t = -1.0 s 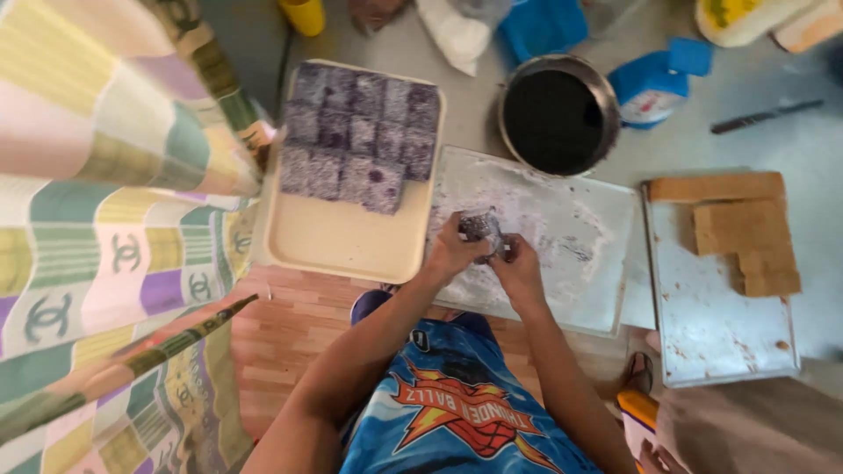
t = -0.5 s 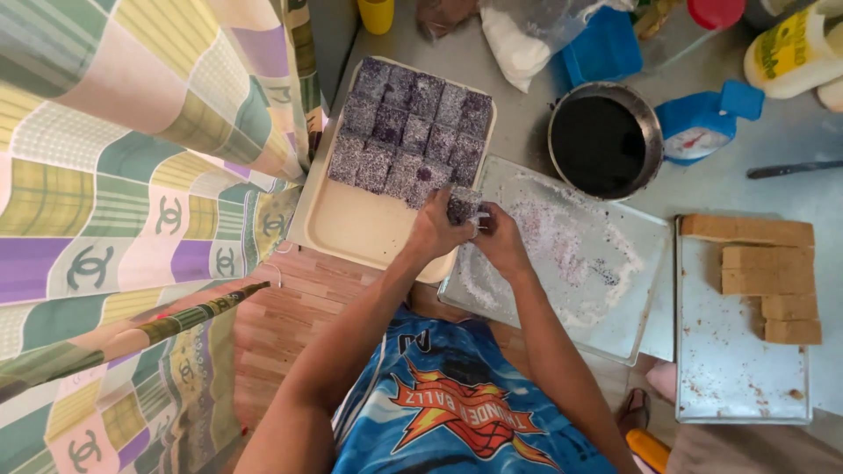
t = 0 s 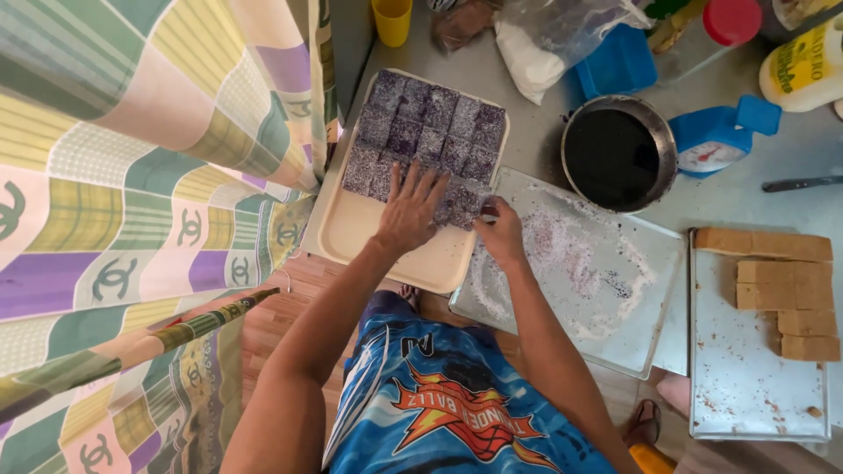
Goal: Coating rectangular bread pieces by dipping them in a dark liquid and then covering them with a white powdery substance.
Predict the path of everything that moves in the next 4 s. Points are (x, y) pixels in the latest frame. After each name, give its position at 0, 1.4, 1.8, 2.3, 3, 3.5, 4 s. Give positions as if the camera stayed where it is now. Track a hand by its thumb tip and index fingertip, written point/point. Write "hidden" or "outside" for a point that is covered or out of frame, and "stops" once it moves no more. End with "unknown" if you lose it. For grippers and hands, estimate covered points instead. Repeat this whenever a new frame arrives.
clear plastic bag of white powder: (543, 46) (543, 46) (543, 46) (543, 46) (543, 46) (543, 46) (551, 23)
left hand: (432, 228)/(449, 177) (539, 258)/(540, 237) (532, 252)/(529, 247) (556, 291)/(571, 300) (593, 273)/(583, 273) (583, 293)/(577, 261) (597, 67)/(587, 40)
right hand: (472, 216)/(480, 198) (656, 258)/(627, 242) (648, 269)/(646, 246) (623, 279)/(615, 290) (628, 273)/(620, 262) (620, 279)/(620, 281) (656, 143)/(660, 120)

